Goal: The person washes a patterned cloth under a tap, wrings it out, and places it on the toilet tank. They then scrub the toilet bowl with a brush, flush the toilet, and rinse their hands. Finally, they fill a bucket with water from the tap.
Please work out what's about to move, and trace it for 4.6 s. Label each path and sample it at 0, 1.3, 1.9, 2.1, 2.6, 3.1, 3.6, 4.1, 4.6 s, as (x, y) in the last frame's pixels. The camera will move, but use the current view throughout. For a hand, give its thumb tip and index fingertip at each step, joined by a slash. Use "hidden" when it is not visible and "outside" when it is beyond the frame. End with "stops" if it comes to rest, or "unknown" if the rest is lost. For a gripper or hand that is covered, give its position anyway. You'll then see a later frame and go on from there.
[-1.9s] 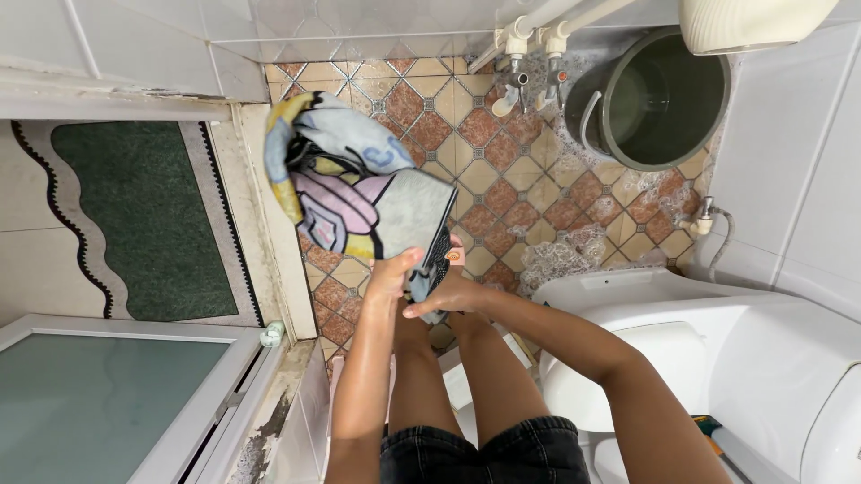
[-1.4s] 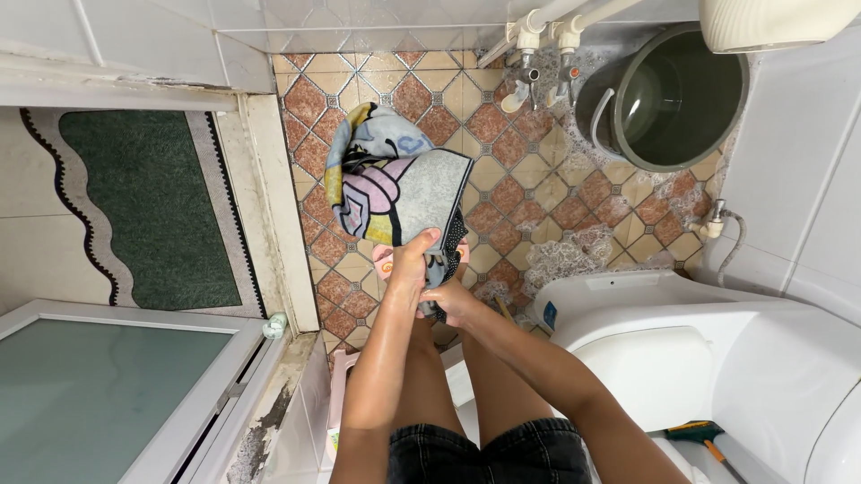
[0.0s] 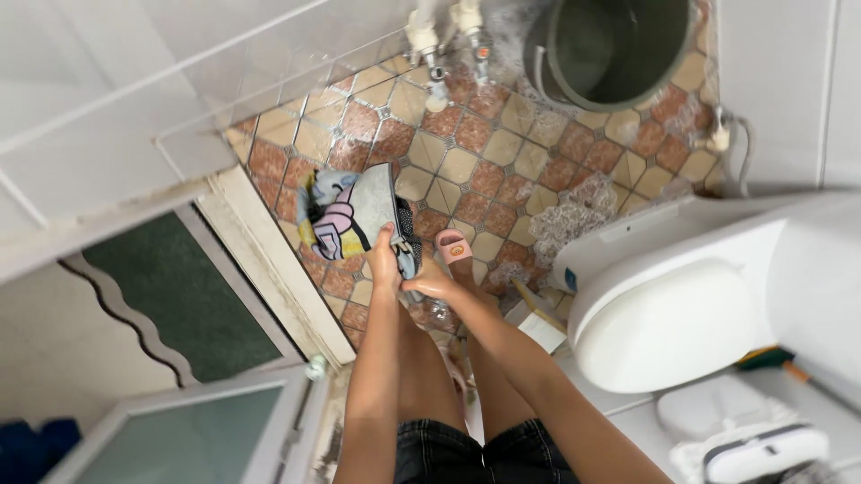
cartoon-patterned cloth mat: (357, 215) outside outside outside outside outside hidden hidden hidden
left hand: (387, 226)/(390, 225) outside/(751, 482) (714, 462)/(743, 445) (718, 463)/(747, 453) (733, 466)/(736, 451) (688, 374)/(691, 374) (399, 154)/(393, 142) (465, 86)/(490, 61) (402, 95)/(421, 95)
right hand: (402, 286)/(405, 254) outside (699, 472)/outside (702, 477)/outside (716, 480)/outside (660, 386)/(691, 381) (432, 186)/(430, 178) (437, 115)/(428, 111) (426, 91)/(421, 82)

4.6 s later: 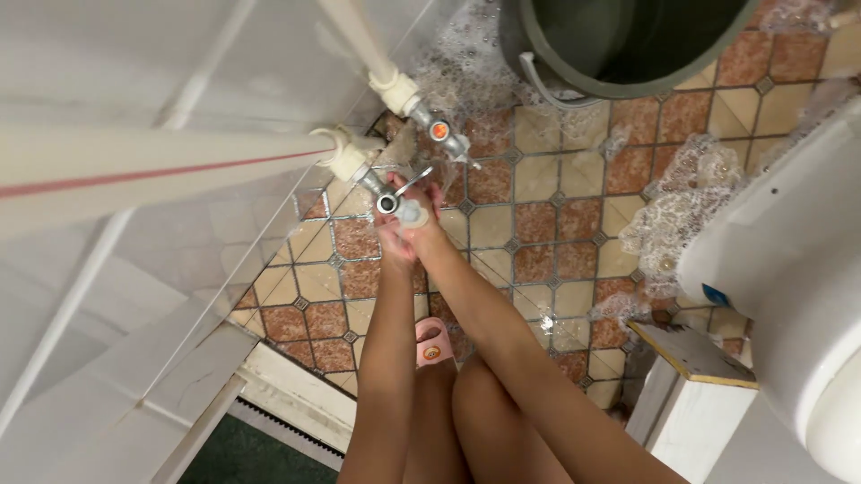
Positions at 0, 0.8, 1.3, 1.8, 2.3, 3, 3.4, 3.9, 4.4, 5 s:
small white wooden stool: (700, 419) (700, 419) (700, 419) (700, 419) (664, 425) (612, 405) (498, 404) (442, 451) outside outside
left hand: (378, 196)/(401, 181) (405, 204)/(417, 199) (404, 246)/(416, 242) (567, 354)/(548, 347) (645, 395)/(608, 363) (554, 380)/(546, 362) (436, 410)/(450, 380) (436, 478)/(441, 450) outside outside
right hand: (405, 172)/(395, 163) (426, 228)/(422, 203) (415, 266)/(413, 232) (564, 384)/(577, 361) (686, 414)/(682, 410) (641, 386)/(643, 385) (515, 347)/(528, 335) (483, 386)/(490, 345) outside/(429, 450) outside

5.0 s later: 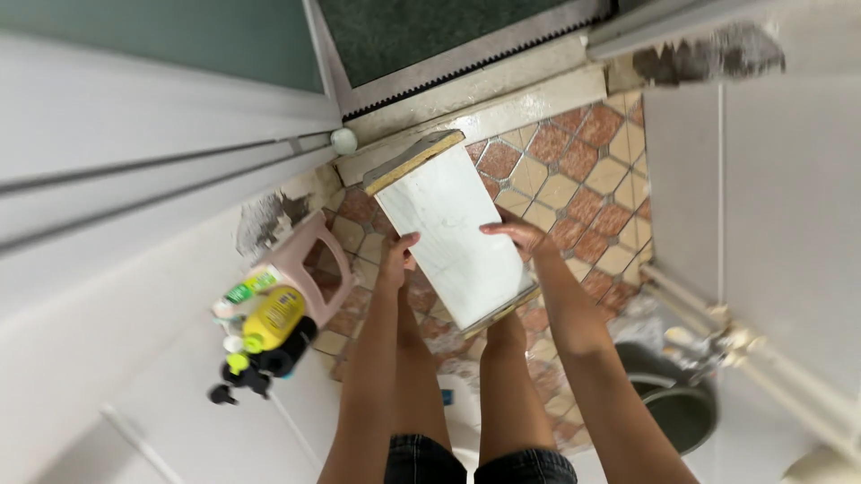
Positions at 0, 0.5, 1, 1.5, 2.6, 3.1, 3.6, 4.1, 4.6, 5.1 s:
small white wooden stool: (455, 235) (480, 257) (529, 243) (615, 193) (639, 163) stops
left hand: (415, 235)/(412, 223) (443, 246)/(431, 235) (499, 243)/(485, 226) (598, 198)/(577, 183) (524, 258)/(520, 259) (496, 415)/(474, 418) outside outside outside outside
right hand: (480, 230)/(476, 203) (507, 257)/(501, 239) (563, 239)/(562, 215) (611, 234)/(624, 221) (544, 256)/(549, 256) (524, 346)/(517, 345) outside/(466, 480) (400, 460)/(402, 458) (391, 474)/(399, 472) outside

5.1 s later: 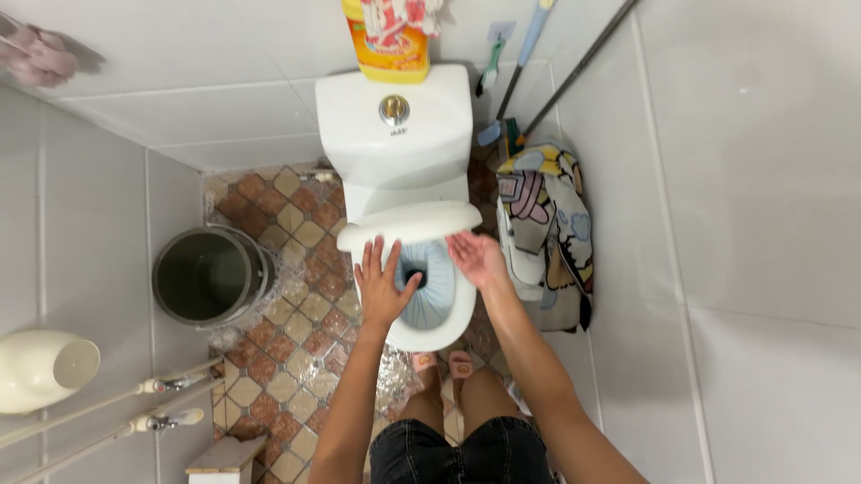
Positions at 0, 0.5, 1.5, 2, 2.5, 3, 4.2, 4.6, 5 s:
white toilet lid: (409, 225) (380, 184) (395, 188) stops
blue-handled toilet brush: (519, 65) (519, 65) (527, 74) (519, 133) (487, 326) (437, 327) (440, 337) (476, 339) (455, 332)
left hand: (419, 277)/(397, 243) (451, 180)/(431, 149) (514, 96)/(493, 63) (481, 192)/(451, 154) (409, 352)/(376, 327) (418, 353)/(390, 338) (420, 369)/(400, 356) (417, 379)/(397, 364) (416, 386)/(395, 372)
right hand: (471, 239)/(461, 236) (456, 163)/(442, 162) (527, 82)/(514, 87) (511, 142)/(499, 154) (490, 339)/(477, 335) (459, 355)/(450, 352) (469, 379)/(457, 355) (528, 367)/(512, 345) (473, 369)/(464, 354)

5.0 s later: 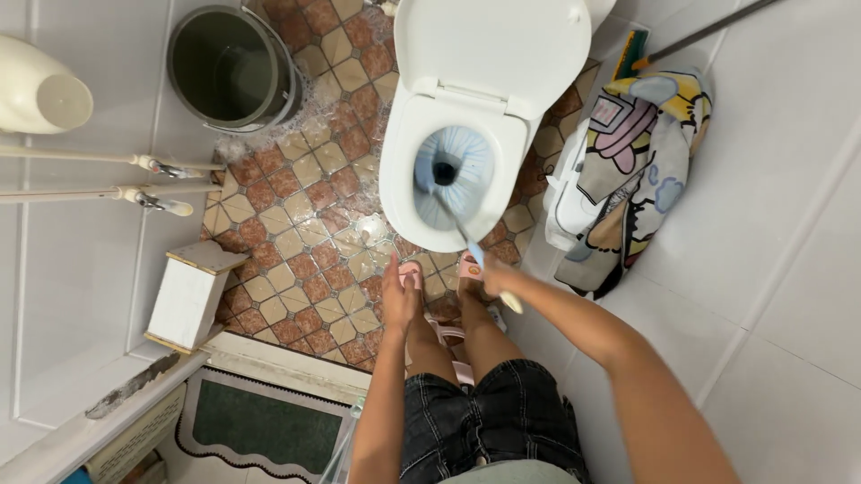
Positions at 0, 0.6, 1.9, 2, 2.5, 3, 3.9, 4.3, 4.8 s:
blue-handled toilet brush: (470, 242) (459, 218) (466, 212) (463, 215) (491, 229) (475, 232) (442, 258) (469, 264) (460, 261)
left hand: (408, 274)/(392, 252) (412, 276)/(397, 257) (429, 262)/(424, 252) (437, 249)/(440, 246) (500, 236)/(497, 234) (480, 249)/(476, 245) (453, 269)/(455, 276) (468, 282)/(476, 260) (477, 279)/(477, 268)
right hand: (466, 282)/(463, 265) (463, 254)/(458, 239) (473, 253)/(458, 245) (463, 242)/(455, 241) (491, 263)/(489, 268) (465, 275)/(465, 276) (439, 301)/(442, 283) (502, 282)/(504, 289) (480, 281)/(482, 289)

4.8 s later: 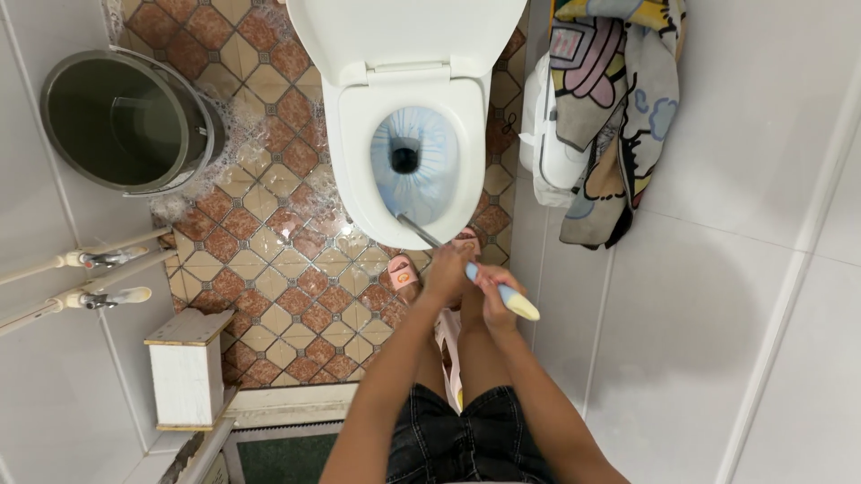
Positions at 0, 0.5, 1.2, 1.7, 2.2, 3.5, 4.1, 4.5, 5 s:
blue-handled toilet brush: (455, 258) (447, 231) (462, 231) (445, 252) (466, 200) (417, 175) (434, 150) (449, 169) (423, 173)
left hand: (478, 267)/(474, 257) (479, 252)/(476, 244) (486, 244)/(489, 232) (453, 265)/(456, 260) (477, 203)/(476, 191) (406, 218)/(381, 197) (400, 222)/(372, 205) (407, 227)/(380, 211) (405, 237)/(377, 223)
right hand: (484, 275)/(489, 283) (478, 262)/(483, 268) (480, 257)/(488, 264) (480, 269)/(485, 274) (456, 241)/(465, 242) (422, 194)/(428, 195) (442, 147)/(447, 151) (491, 180)/(489, 178) (421, 186)/(427, 188)

